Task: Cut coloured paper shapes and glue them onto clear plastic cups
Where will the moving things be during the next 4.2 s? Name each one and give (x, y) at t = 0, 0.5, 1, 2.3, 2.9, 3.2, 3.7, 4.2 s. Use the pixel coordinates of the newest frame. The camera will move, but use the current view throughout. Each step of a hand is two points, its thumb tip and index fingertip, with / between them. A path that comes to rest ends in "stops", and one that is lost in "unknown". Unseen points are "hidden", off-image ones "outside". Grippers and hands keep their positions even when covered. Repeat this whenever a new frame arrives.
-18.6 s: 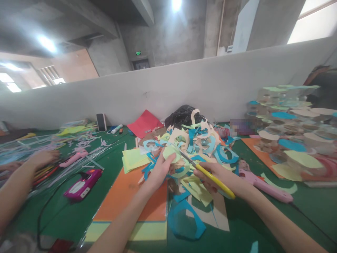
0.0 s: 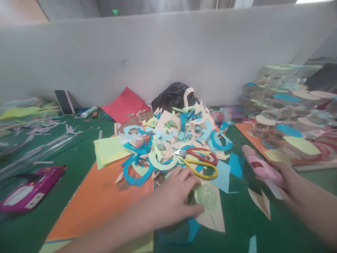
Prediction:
clear plastic cup: (134, 134) (127, 138) (134, 138) (212, 179) (216, 186) (216, 186) (213, 187) (212, 188)
left hand: (207, 213)/(202, 191) (140, 140)/(137, 132) (141, 138)/(137, 132) (207, 185)/(208, 161) (209, 202)/(207, 179) (211, 203)/(207, 180) (206, 202)/(204, 181) (205, 203)/(201, 182)

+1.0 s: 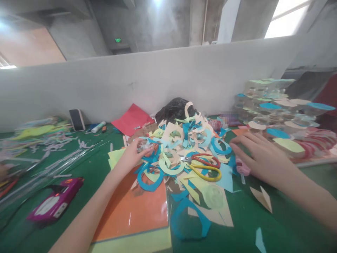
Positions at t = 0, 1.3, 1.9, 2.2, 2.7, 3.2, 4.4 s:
clear plastic cup: (145, 147) (217, 176) (220, 181) (220, 181) (218, 183) stops
left hand: (151, 147)/(146, 142) (213, 181)/(212, 162) (216, 196)/(212, 177) (218, 196)/(213, 177) (214, 196)/(210, 179) (213, 199)/(208, 181) (218, 200)/(210, 182)

